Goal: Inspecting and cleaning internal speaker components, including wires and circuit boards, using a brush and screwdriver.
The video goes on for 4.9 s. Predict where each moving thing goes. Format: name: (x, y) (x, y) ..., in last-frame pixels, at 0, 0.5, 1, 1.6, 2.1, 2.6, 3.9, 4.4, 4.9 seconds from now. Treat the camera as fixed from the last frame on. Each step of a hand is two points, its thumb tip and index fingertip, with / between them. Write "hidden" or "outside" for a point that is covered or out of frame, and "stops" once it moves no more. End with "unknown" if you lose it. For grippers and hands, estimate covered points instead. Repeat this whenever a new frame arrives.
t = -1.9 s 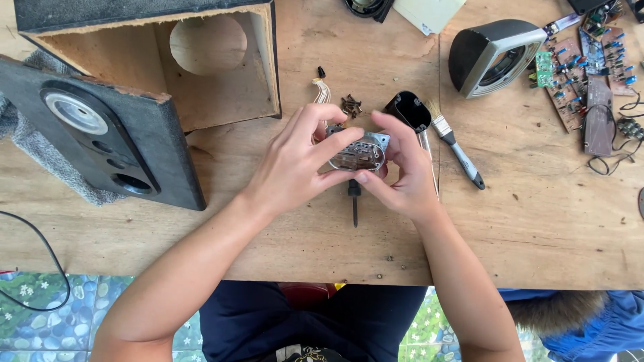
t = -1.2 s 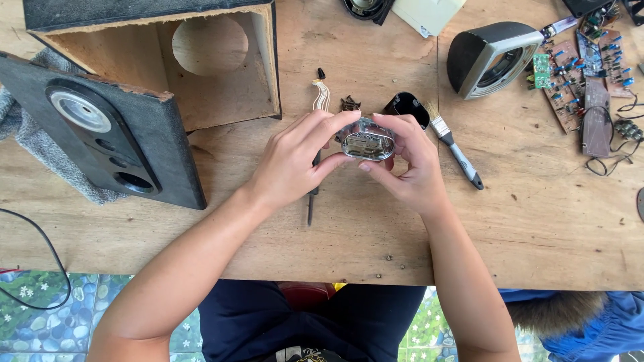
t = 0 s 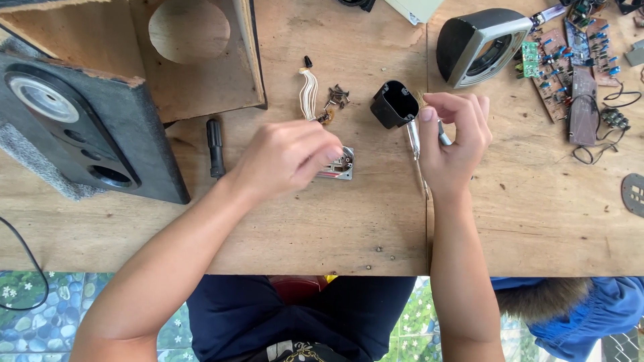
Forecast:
black-handled screwdriver: (215, 151) (215, 151) (279, 134) (286, 101) (276, 107) stops
paintbrush with gray and black handle: (443, 136) (443, 136) (443, 136) (443, 136) (443, 136) (443, 136) (443, 136) (443, 124) (456, 155)
left hand: (340, 142)/(338, 150) (275, 134)/(252, 134) (273, 168)/(269, 145) (308, 129)/(287, 122) (323, 110)/(342, 106) (323, 113)/(345, 110) (318, 122)/(312, 114) (320, 121)/(313, 112) (321, 115)/(316, 110)
right hand: (422, 103)/(421, 96) (434, 105)/(434, 142) (429, 110)/(422, 140) (429, 108)/(422, 133) (415, 98)/(445, 73) (389, 114)/(430, 69) (492, 90)/(482, 93) (429, 130)/(441, 114) (383, 123)/(418, 85)

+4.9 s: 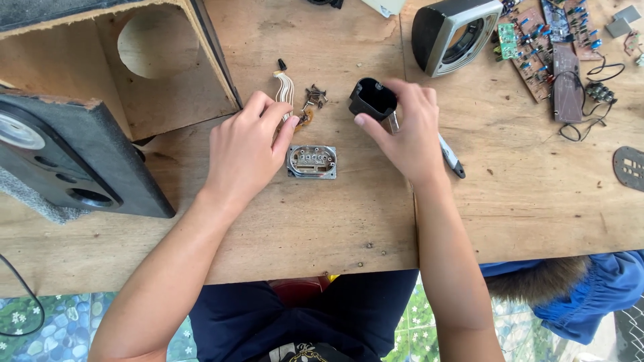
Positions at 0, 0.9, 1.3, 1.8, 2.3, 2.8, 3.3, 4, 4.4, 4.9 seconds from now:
black plastic cup-shaped housing: (373, 100) (381, 74) (380, 58) stops
clear tester screwdriver with brass cap: (394, 123) (394, 123) (394, 123) (394, 123) (394, 123) (394, 123) (394, 123) (394, 123) (385, 137) (112, 133)
left hand: (294, 120)/(289, 116) (313, 130)/(311, 128) (311, 133)/(312, 131) (285, 122)/(294, 129) (333, 234)/(303, 102) (271, 130)/(230, 84) (280, 118)/(220, 57) (244, 103)/(207, 53) (360, 191)/(357, 184) (410, 300)/(406, 325)
right hand: (359, 122)/(388, 81) (379, 89)/(405, 49) (379, 71)/(417, 21) (354, 97)/(346, 115) (323, 206)/(305, 93) (368, 154)/(330, 112) (358, 145)/(325, 121) (396, 104)/(434, 131) (398, 114)/(397, 122) (194, 124)/(172, 100)

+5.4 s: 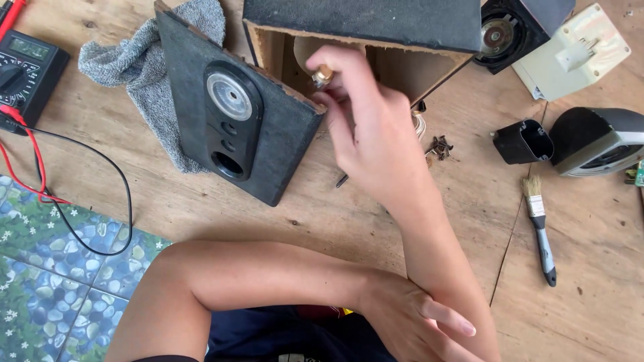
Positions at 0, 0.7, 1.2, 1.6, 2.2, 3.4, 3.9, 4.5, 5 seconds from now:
clear tester screwdriver with brass cap: (318, 79) (330, 76) (333, 75) (332, 79) (357, 96) (368, 103) (366, 111) (369, 120) (362, 121)
left hand: (440, 349)/(467, 359) outside/(508, 358) outside/(506, 350) outside (487, 351)/outside (478, 357)/(521, 343) (477, 360)/(515, 343) (481, 357)/(521, 343) (485, 356)/(525, 347)
right hand: (326, 92)/(316, 61) (326, 90)/(320, 65) (325, 90)/(325, 65) (332, 83)/(354, 79) (367, 96)/(349, 79) (391, 101)/(374, 90) (396, 105)/(378, 99) (407, 111)/(384, 107) (394, 115)/(374, 111)

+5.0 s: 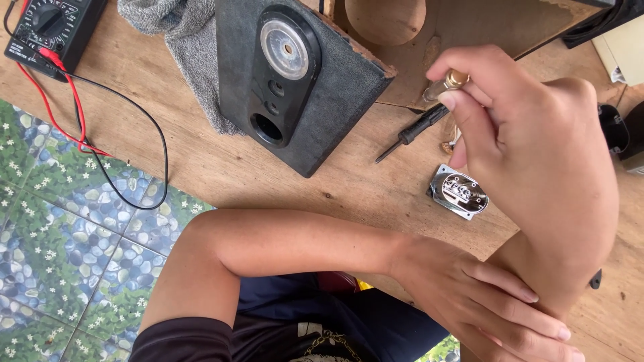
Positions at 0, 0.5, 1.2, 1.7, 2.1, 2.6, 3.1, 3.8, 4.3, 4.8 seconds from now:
clear tester screwdriver with brass cap: (441, 87) (441, 83) (434, 85) (448, 79) (449, 78) (450, 78) (452, 76) (424, 82) (407, 87) (408, 81)
left hand: (522, 356)/(572, 354) (526, 342)/(567, 353) (524, 337)/(561, 355) (519, 337)/outside (522, 346)/outside (523, 339)/outside (519, 338)/outside (517, 330)/outside (520, 330)/outside (522, 334)/outside
right hand: (462, 86)/(440, 80) (461, 83)/(441, 74) (456, 87)/(436, 78) (471, 81)/(444, 72) (475, 84)/(443, 76) (474, 82)/(446, 78) (473, 79)/(446, 74) (442, 85)/(421, 81) (421, 90)/(403, 85) (425, 84)/(406, 78)

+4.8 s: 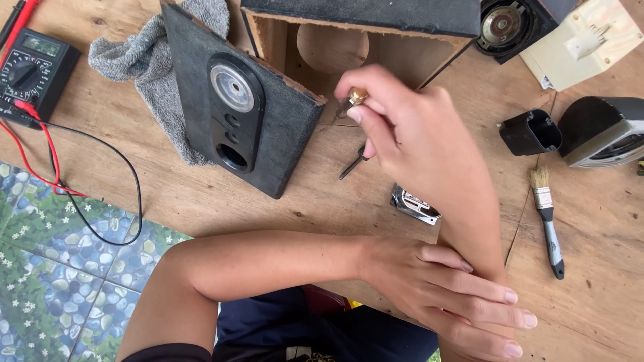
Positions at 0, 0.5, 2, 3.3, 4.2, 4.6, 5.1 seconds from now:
clear tester screwdriver with brass cap: (347, 105) (354, 94) (354, 76) (422, 89) (384, 100) (369, 103) (396, 101)
left hand: (487, 326)/(518, 347) (482, 328)/(517, 343) (477, 325)/(508, 335) (475, 333)/(514, 330) (473, 328)/(503, 328) (471, 329)/(499, 324) (466, 330)/(502, 325)
right hand: (362, 106)/(345, 103) (369, 97)/(353, 90) (379, 101)/(399, 96) (459, 149)/(457, 135) (390, 135)/(441, 118) (383, 141)/(424, 128) (413, 148)/(462, 125)

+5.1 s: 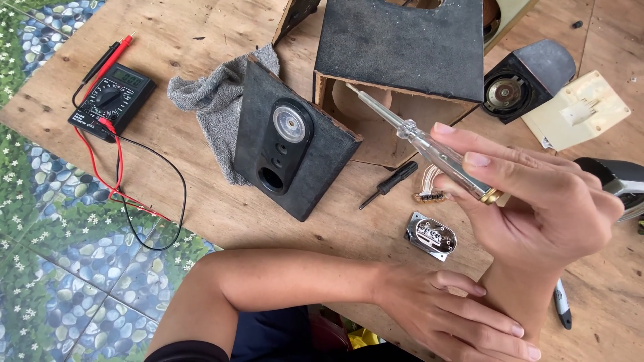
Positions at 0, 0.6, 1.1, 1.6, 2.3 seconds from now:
clear tester screwdriver with brass cap: (424, 144) (492, 148) (519, 152) (569, 160) (535, 163)
left hand: (477, 357)/(511, 354) (485, 359)/(518, 356) (491, 359)/outside (479, 348)/(523, 359) (489, 329)/outside
right hand: (435, 180)/(475, 165) (509, 188)/(556, 165) (542, 191)/(590, 164) (596, 186)/(605, 161) (564, 188)/(591, 158)

